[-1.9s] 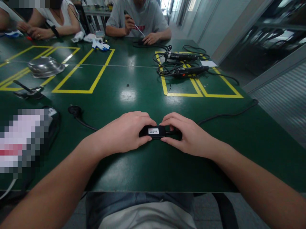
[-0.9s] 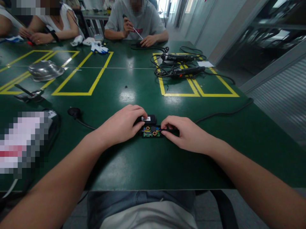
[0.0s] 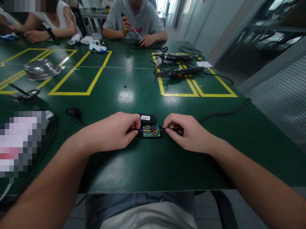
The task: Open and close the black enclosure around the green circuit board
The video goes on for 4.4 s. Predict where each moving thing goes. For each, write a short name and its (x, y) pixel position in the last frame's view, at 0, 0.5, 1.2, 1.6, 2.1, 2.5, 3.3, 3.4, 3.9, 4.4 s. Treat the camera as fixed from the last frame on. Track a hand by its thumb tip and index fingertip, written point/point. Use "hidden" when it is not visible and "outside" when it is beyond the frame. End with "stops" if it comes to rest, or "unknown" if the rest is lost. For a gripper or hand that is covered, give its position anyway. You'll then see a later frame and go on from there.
black enclosure cover with white label: (146, 118) (146, 118) (146, 119) (147, 116) (152, 131) (153, 131) (147, 119) stops
left hand: (136, 132)/(135, 134) (136, 134)/(135, 137) (141, 121)/(144, 121) (140, 122)/(147, 108) (147, 137)/(153, 129) (147, 137)/(153, 129) (141, 123)/(141, 122) (141, 122)/(142, 122) (141, 134)/(140, 136) (138, 133)/(137, 135)
right hand: (167, 130)/(166, 132) (166, 132)/(167, 135) (164, 132)/(165, 134) (164, 134)/(161, 123) (160, 139)/(157, 130) (159, 139)/(158, 130) (164, 133)/(163, 132) (164, 133)/(163, 133) (163, 133)/(164, 133) (167, 132)/(166, 133)

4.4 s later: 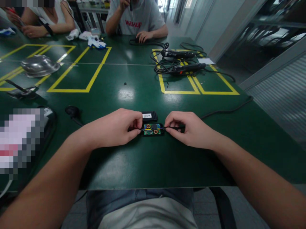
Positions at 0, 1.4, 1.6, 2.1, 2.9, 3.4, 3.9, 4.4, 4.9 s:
black enclosure cover with white label: (147, 116) (146, 115) (142, 114) (149, 129) (150, 130) (149, 129) (149, 129) (149, 129) (144, 117)
green circuit board in corded black base: (153, 129) (150, 130) (148, 131) stops
left hand: (138, 131)/(136, 132) (143, 118)/(148, 117) (140, 120)/(143, 116) (144, 135)/(151, 129) (145, 135)/(149, 131) (143, 134)/(147, 131) (145, 135)/(150, 128) (149, 135)/(152, 131) (143, 121)/(143, 118)
right hand: (167, 129)/(166, 130) (162, 129)/(164, 132) (160, 130)/(162, 133) (160, 137)/(156, 122) (158, 137)/(156, 129) (157, 136)/(159, 130) (157, 137)/(159, 130) (157, 137)/(155, 129) (158, 137)/(159, 131)

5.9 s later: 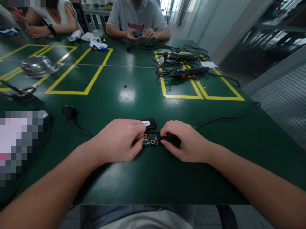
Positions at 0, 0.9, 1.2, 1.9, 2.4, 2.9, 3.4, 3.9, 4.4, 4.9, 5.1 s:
black enclosure cover with white label: (146, 123) (146, 123) (146, 123) (146, 123) (146, 123) (146, 123) (146, 123) (145, 124) (149, 126) (150, 137) (149, 137)
left hand: (140, 139)/(135, 143) (138, 140)/(125, 142) (138, 142)/(124, 143) (138, 142)/(124, 147) (135, 139)/(124, 145) (135, 140)/(125, 146) (135, 140)/(123, 144) (141, 125)/(146, 123) (145, 132)/(150, 124) (144, 144)/(152, 137) (145, 143)/(155, 132)
right hand: (163, 140)/(163, 141) (163, 139)/(164, 140) (163, 140)/(164, 140) (163, 140)/(164, 142) (166, 139)/(166, 142) (165, 139)/(166, 143) (164, 139)/(167, 141) (163, 137)/(164, 140) (166, 141)/(161, 122) (158, 145)/(156, 135) (158, 145)/(156, 137)

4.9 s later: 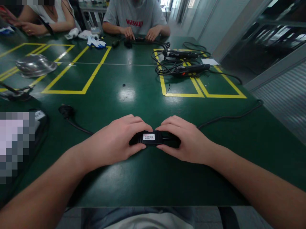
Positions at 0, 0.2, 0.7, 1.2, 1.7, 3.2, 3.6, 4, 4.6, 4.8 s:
black enclosure cover with white label: (149, 137) (148, 136) (145, 118) (142, 122) (140, 122) (149, 133) (149, 135) (149, 133) stops
left hand: (143, 144)/(151, 136) (144, 143)/(154, 131) (141, 127)/(140, 122) (135, 134)/(133, 134) (135, 140)/(132, 143) (142, 138)/(148, 128) (142, 142)/(148, 133) (143, 141)/(148, 131) (145, 143)/(146, 134) (147, 141)/(148, 134)
right hand: (157, 144)/(155, 135) (157, 145)/(156, 136) (160, 142)/(160, 130) (163, 138)/(162, 140) (162, 138)/(163, 140) (160, 146)/(154, 124) (158, 144)/(155, 134) (157, 141)/(155, 132) (156, 143)/(155, 133) (155, 147)/(152, 128)

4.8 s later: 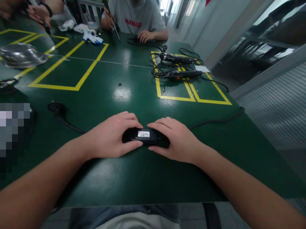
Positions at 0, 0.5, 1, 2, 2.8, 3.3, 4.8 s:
black enclosure cover with white label: (144, 135) (137, 120) (137, 121) (137, 121) (138, 119) (144, 135) (145, 135)
left hand: (140, 142)/(142, 134) (135, 124)/(135, 116) (128, 139)/(126, 140) (128, 136)/(126, 141) (131, 124)/(138, 117) (136, 140)/(143, 136) (136, 141)/(143, 135)
right hand: (148, 148)/(146, 129) (156, 140)/(154, 137) (158, 140)/(156, 141) (159, 137)/(160, 140) (158, 136)/(154, 130) (153, 143)/(149, 133) (153, 143)/(150, 131)

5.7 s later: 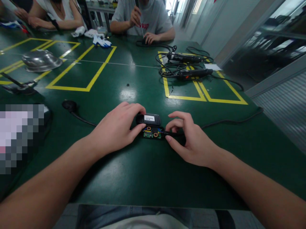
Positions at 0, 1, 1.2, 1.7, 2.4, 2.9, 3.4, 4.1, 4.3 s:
black enclosure cover with white label: (149, 119) (145, 119) (145, 119) (145, 119) (145, 119) (154, 135) stops
green circuit board in corded black base: (153, 133) (153, 137) (154, 136) (154, 137) (151, 138) (154, 142) stops
left hand: (143, 125)/(144, 118) (141, 137)/(139, 139) (141, 136)/(140, 137) (138, 136)/(138, 140) (141, 124)/(148, 119) (148, 141)/(156, 133) (148, 142)/(157, 136) stops
right hand: (168, 136)/(166, 120) (168, 139)/(165, 139) (169, 137)/(167, 137) (169, 138)/(170, 142) (167, 138)/(168, 141) (171, 141)/(164, 125) (160, 144)/(157, 135) stops

